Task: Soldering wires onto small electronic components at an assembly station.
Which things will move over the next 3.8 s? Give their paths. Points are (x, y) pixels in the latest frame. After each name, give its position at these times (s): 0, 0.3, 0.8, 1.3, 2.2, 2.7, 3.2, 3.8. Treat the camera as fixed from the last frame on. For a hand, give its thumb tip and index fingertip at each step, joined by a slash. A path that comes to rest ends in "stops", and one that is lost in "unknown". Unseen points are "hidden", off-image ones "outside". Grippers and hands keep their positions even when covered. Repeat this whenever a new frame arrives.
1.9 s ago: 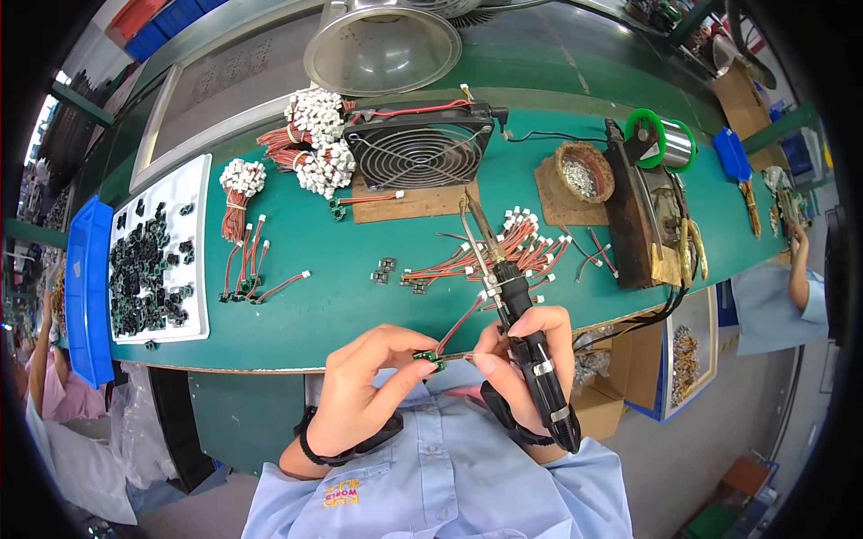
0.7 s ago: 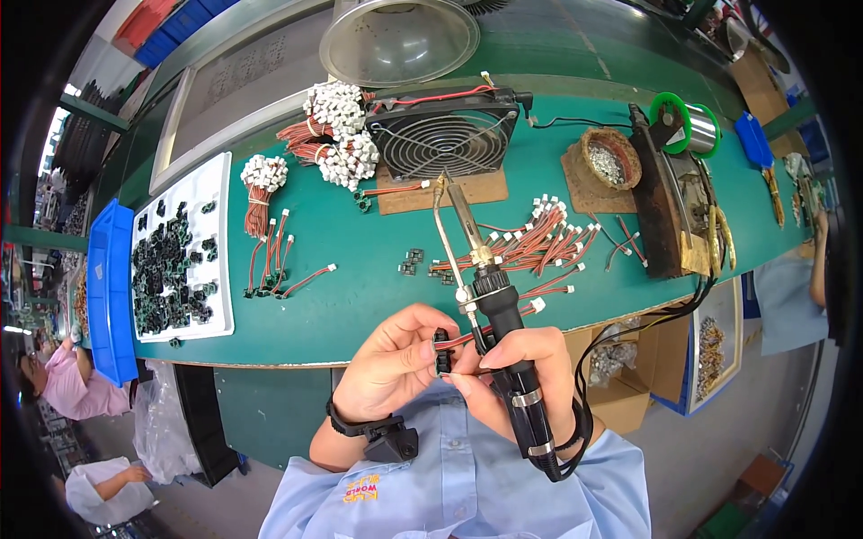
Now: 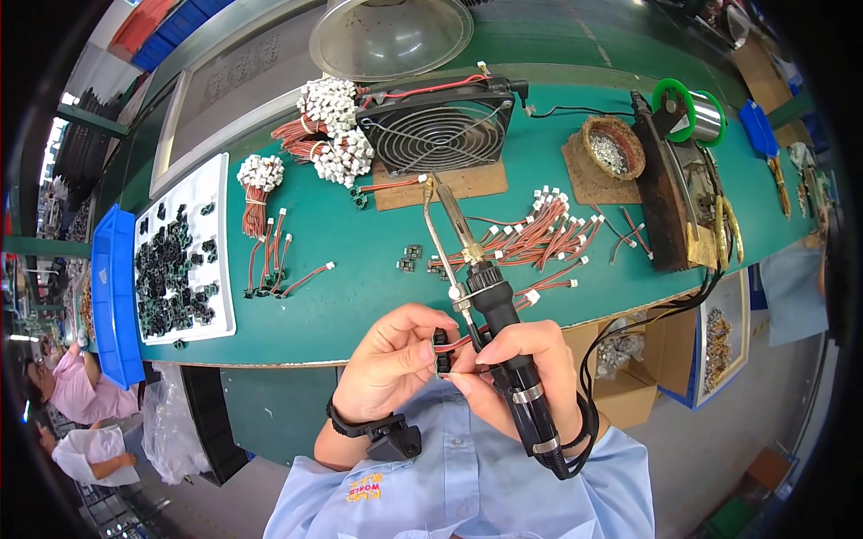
black soldering iron with solder feed tube: (498, 310) (499, 309) (499, 309) (497, 311) (488, 318) (481, 317) (512, 300) (533, 372)
small green circuit board with wire lead: (441, 350) (443, 350) (444, 351) (445, 355) (441, 355) (445, 358) (442, 352) (400, 298)
red-black wire with white connector: (448, 375) (451, 374) (453, 374) (456, 376) hidden hidden (481, 362) (452, 275)
left hand: (420, 347)/(444, 322) (422, 346)/(444, 323) (426, 350)/(446, 324) (428, 355)/(442, 327) (423, 359)/(435, 328) (428, 361)/(433, 330) (430, 359)/(436, 337) (398, 302)/(392, 294)
right hand: (455, 376)/(491, 347) (460, 379)/(484, 346) (459, 375)/(494, 347) (464, 379)/(486, 346) (476, 387)/(482, 360) (468, 385)/(481, 365) (478, 369)/(500, 335) (515, 416)/(540, 373)

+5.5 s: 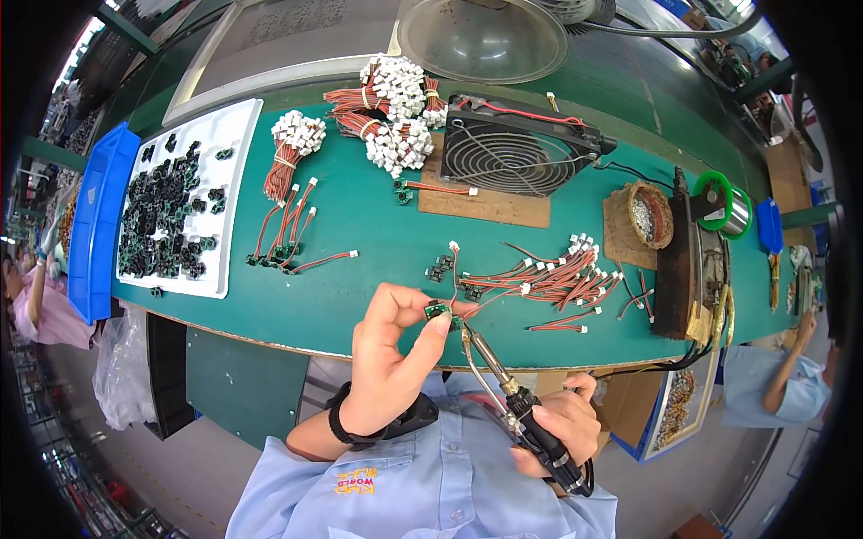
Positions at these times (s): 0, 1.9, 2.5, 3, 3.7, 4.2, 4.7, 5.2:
black soldering iron with solder feed tube: hidden (527, 411) (644, 349) (634, 328) (639, 335) (571, 324) (564, 321) (541, 353)
small green circuit board with wire lead: (442, 314) (444, 319) (433, 328) (449, 345) (276, 275) stops
small green circuit board: (438, 268) (438, 268) (438, 268) (438, 268) (438, 268) (444, 269) (440, 311) (440, 311)
red-black wire with white connector: (494, 298) (498, 302) (507, 343) (523, 367) (306, 262) stops
red-black wire with white connector: (565, 319) (565, 319) (565, 319) (565, 319) (565, 319) (539, 327) (520, 340) (487, 388)
left hand: (442, 319)/(427, 309) (446, 325)/(430, 316) (430, 321)/(424, 314) (445, 336)/(441, 332) (263, 266)/(249, 254) (433, 318)/(445, 285) (435, 360)/(443, 337) (468, 394)/(474, 384)

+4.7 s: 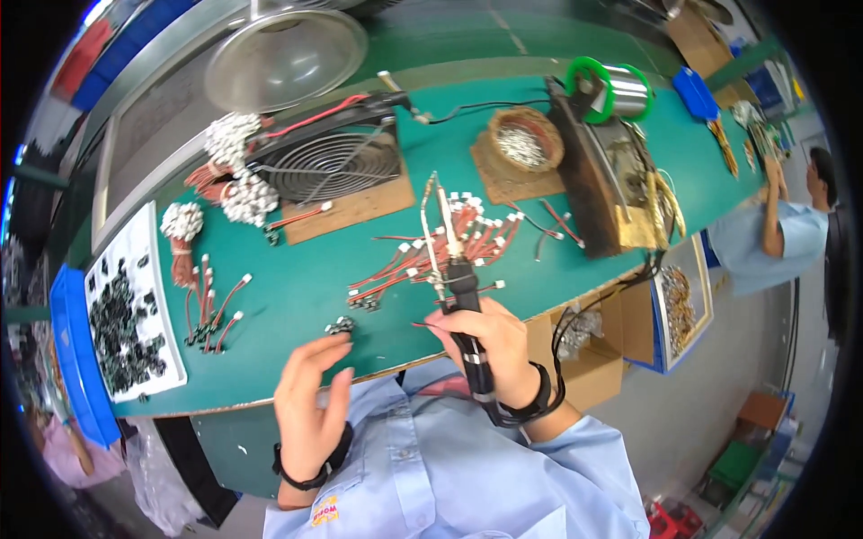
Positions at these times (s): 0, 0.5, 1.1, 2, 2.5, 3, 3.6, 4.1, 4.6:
black soldering iron with solder feed tube: (464, 290) (439, 334) (425, 351) (486, 300) (446, 305) (412, 314) (404, 325) stops
small green circuit board: (340, 326) (340, 326) (340, 326) (342, 328) (375, 382) (355, 389) stops
red-black wire with white connector: (431, 325) (405, 387) (402, 395) (468, 355) (403, 367) (370, 385) (366, 396) stops
left hand: (349, 375)/(344, 353) (392, 396)/(385, 387) (396, 401)/(387, 398) (350, 339)/(337, 329) (373, 378)/(371, 361) (335, 382)/(356, 367) (329, 383)/(359, 371) (332, 383)/(363, 369) unknown
right hand: (439, 333)/(445, 320) (421, 394)/(415, 370) (431, 410)/(403, 388) (449, 361)/(480, 339) (413, 372)/(441, 339) (379, 391)/(404, 356) (376, 400)/(391, 371) stops

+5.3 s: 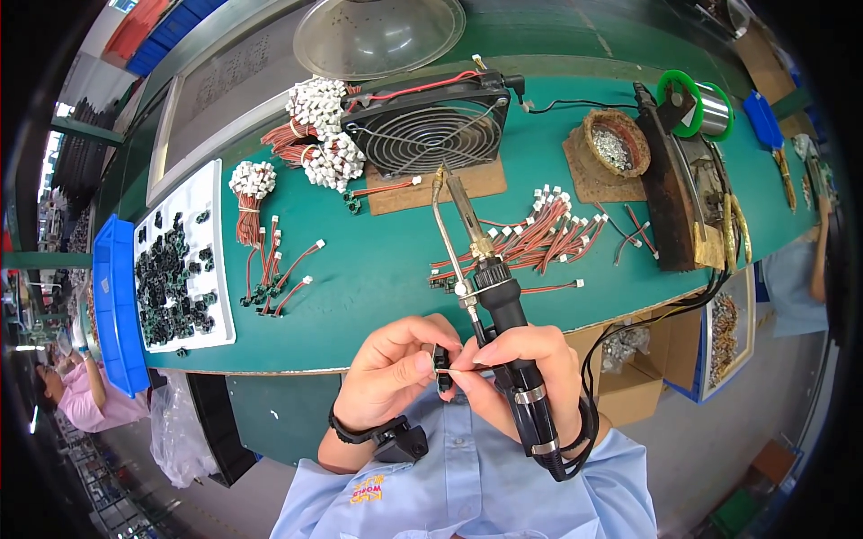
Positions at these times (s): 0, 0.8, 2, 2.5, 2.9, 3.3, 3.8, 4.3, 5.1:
black soldering iron with solder feed tube: (503, 305) (498, 306) (492, 314) (538, 300) (550, 368) (513, 387) (514, 387) (514, 388) (516, 397)
small green circuit board: (442, 368) (443, 370) (450, 380) (444, 374) (415, 319) stops
red-black wire with white connector: (457, 371) (456, 374) (464, 381) (477, 361) (452, 286) stops
left hand: (418, 357)/(450, 347) (423, 368)/(445, 352) (433, 379)/(446, 362) (434, 366)/(433, 355) (408, 317)/(401, 311) (415, 320)/(405, 312) unknown
right hand: (458, 378)/(488, 348) (457, 377)/(490, 349) (484, 382)/(487, 363) (490, 377)/(521, 346) (528, 429)/(567, 357) (509, 428)/(517, 393) (509, 430)/(518, 393) (509, 429)/(518, 395) (513, 432)/(518, 404)

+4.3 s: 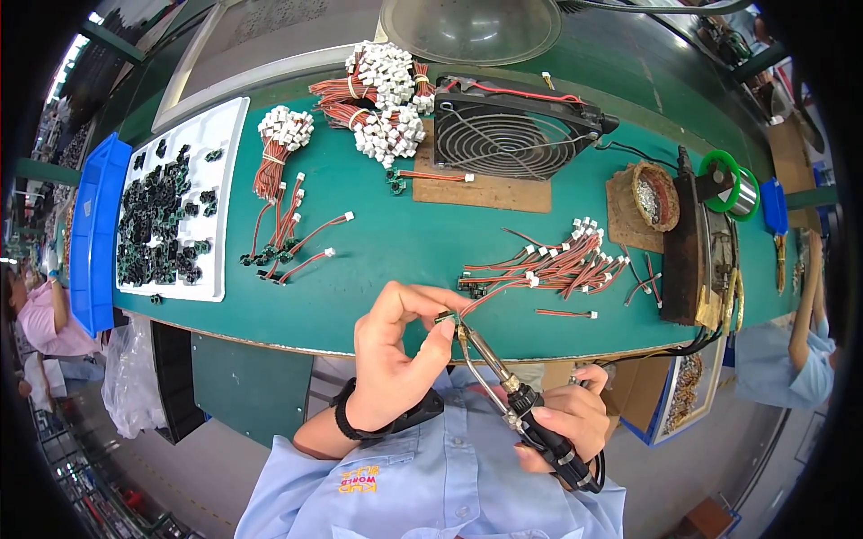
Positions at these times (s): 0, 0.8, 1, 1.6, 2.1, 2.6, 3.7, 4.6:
black soldering iron with solder feed tube: (525, 403) (525, 412) (525, 411) (526, 413) (568, 400) (620, 317) (608, 339) (563, 329)
small green circuit board: (448, 321) (449, 327) (449, 326) (450, 326) (448, 330) (418, 327) (462, 358) (473, 364)
red-black wire with white connector: (495, 288) (497, 292) (501, 295) (499, 293) (494, 294) (470, 294) (488, 354) (510, 346)
red-black wire with white connector: (565, 313) (565, 313) (565, 313) (565, 313) (565, 313) (565, 313) (560, 340) (506, 369)
left hand: (448, 324)/(438, 314) (452, 331)/(437, 320) (452, 328)/(439, 318) (453, 330)/(439, 318) (443, 328)/(431, 320) (415, 322)/(407, 318) (463, 359)/(469, 339) (466, 374)/(469, 349)
right hand: (509, 441)/(533, 411) (511, 444)/(532, 420) (506, 456)/(536, 420) (511, 449)/(534, 422) (544, 433)/(583, 403) (598, 317)/(616, 297) (564, 358)/(583, 356) (515, 373)/(553, 348)

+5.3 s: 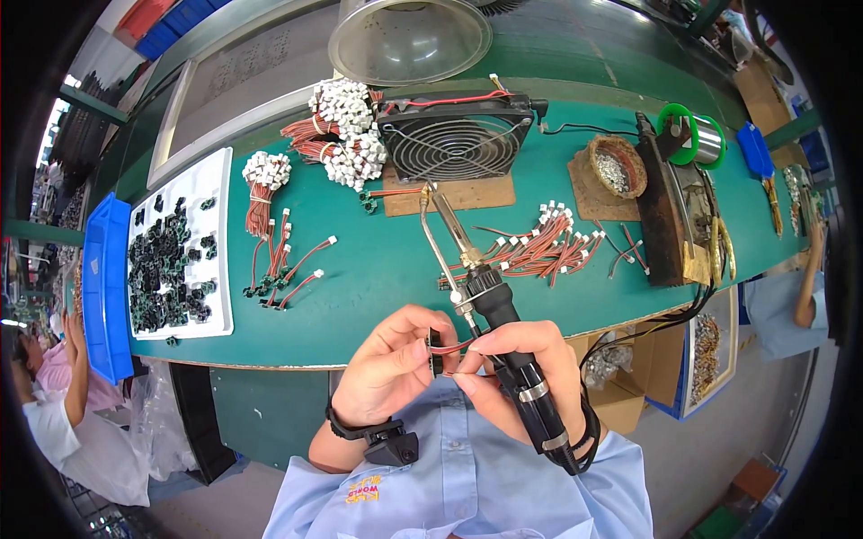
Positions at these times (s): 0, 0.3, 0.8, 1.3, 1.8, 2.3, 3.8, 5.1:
black soldering iron with solder feed tube: (496, 307) (484, 313) (484, 313) (485, 311) (483, 309) (511, 303) (532, 293) (496, 304)
red-black wire with white connector: (458, 345) (448, 348) (447, 350) (448, 351) (451, 354) (462, 351) (464, 310) (456, 336)
red-black wire with white connector: (449, 375) (441, 373) (449, 373) (452, 372) (455, 371) (484, 365) (474, 336) (452, 361)
left hand: (416, 347)/(441, 328) (407, 344)/(434, 323) (409, 346)/(434, 319) (413, 347)/(436, 317) (422, 354)/(441, 327) (429, 358)/(439, 337) (415, 323)/(433, 320) (417, 332)/(456, 326)
right hand: (462, 376)/(485, 340) (448, 380)/(467, 347) (449, 378)/(470, 347) (451, 377)/(475, 343) (458, 376)/(471, 337) (465, 377)/(492, 331) (486, 339)/(510, 319) (459, 366)/(484, 338)

